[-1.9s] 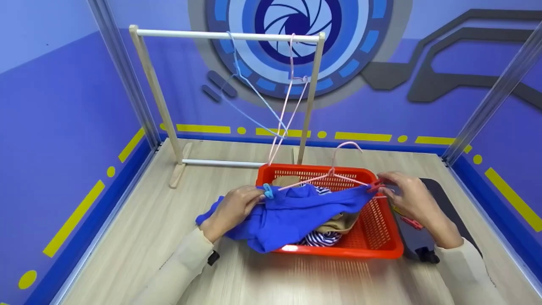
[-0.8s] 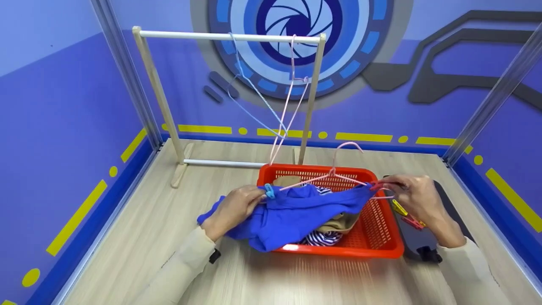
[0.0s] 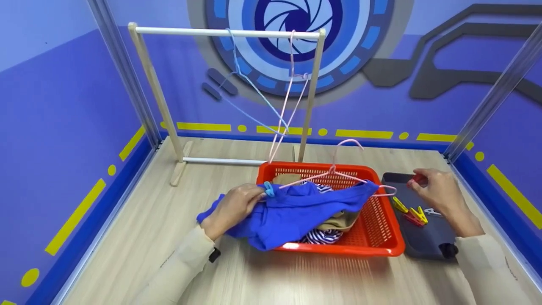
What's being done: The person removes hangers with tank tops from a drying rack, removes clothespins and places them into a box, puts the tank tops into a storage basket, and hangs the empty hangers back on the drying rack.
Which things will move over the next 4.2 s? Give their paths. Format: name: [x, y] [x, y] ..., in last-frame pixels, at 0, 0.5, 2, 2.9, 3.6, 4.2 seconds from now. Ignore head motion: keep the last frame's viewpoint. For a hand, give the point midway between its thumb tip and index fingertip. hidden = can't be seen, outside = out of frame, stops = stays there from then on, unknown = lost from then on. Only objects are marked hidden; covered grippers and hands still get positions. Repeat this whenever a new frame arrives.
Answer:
red clothespin: [415, 180] [418, 194] hidden [402, 198] stops
light blue clothespin: [269, 189] [269, 189] [269, 189] [269, 191] [266, 193] [276, 199]
right hand: [413, 180] [414, 198] [335, 190] [270, 192] [271, 196] [276, 201]

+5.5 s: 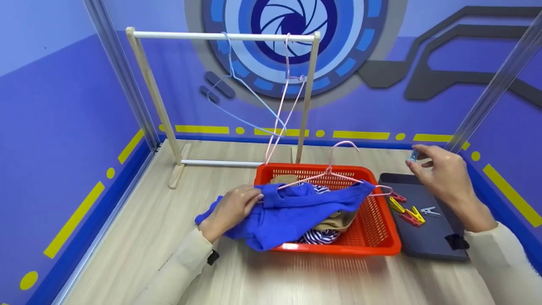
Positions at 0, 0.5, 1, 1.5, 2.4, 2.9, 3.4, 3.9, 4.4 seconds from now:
pink wire hanger: [327, 175] [327, 176] [327, 175] [327, 176] [328, 177] [327, 178] [318, 178] [303, 175] [298, 170]
light blue clothespin: [414, 156] [419, 178] [416, 185] [404, 204] hidden hidden hidden hidden hidden
left hand: [266, 199] [266, 199] [266, 200] [266, 200] [266, 200] [266, 200] [257, 200] [246, 199] [242, 199]
right hand: [411, 158] [414, 179] [414, 185] [412, 176] [368, 188] [371, 188] [378, 188] [381, 189] [380, 194]

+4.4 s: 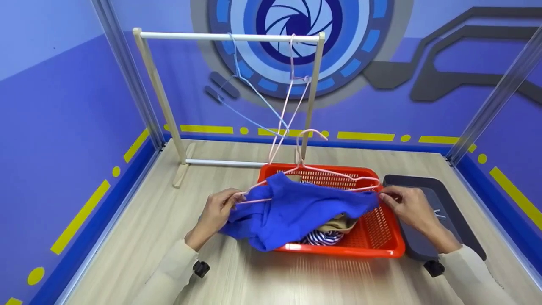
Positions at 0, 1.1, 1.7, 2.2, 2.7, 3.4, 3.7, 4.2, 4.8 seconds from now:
pink wire hanger: [302, 171] [327, 179] [329, 180] [330, 183] [334, 181] [332, 181] [326, 183] [320, 182] [315, 183]
blue tank top: [287, 210] [284, 215] [286, 215] [284, 214] [277, 213] stops
left hand: [245, 199] [266, 197] [281, 191] [267, 187] [245, 190] [255, 192] [267, 193] [261, 196] [251, 200]

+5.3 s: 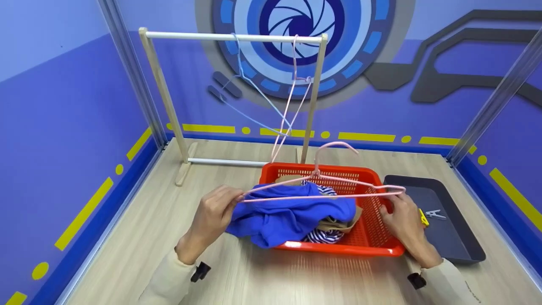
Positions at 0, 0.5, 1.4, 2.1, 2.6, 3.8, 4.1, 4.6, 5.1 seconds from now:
pink wire hanger: [316, 182] [288, 160] [171, 104] [162, 102] [173, 87] [191, 89] [185, 89] stops
left hand: [247, 199] [222, 189] [138, 174] [130, 169] [148, 143] [176, 127] [199, 140] [235, 187] [249, 220]

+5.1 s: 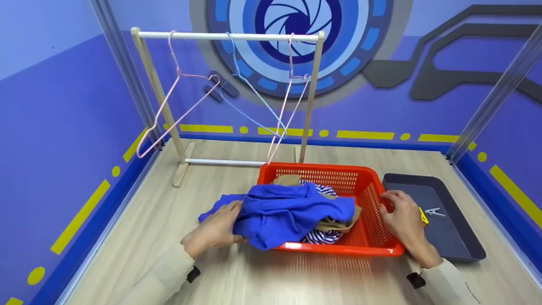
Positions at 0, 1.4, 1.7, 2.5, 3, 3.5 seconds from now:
blue tank top: [277, 213] [298, 211] [301, 215] [299, 216] [302, 217] [306, 213]
left hand: [247, 221] [298, 189] [298, 211] [275, 210] [281, 207] [291, 192]

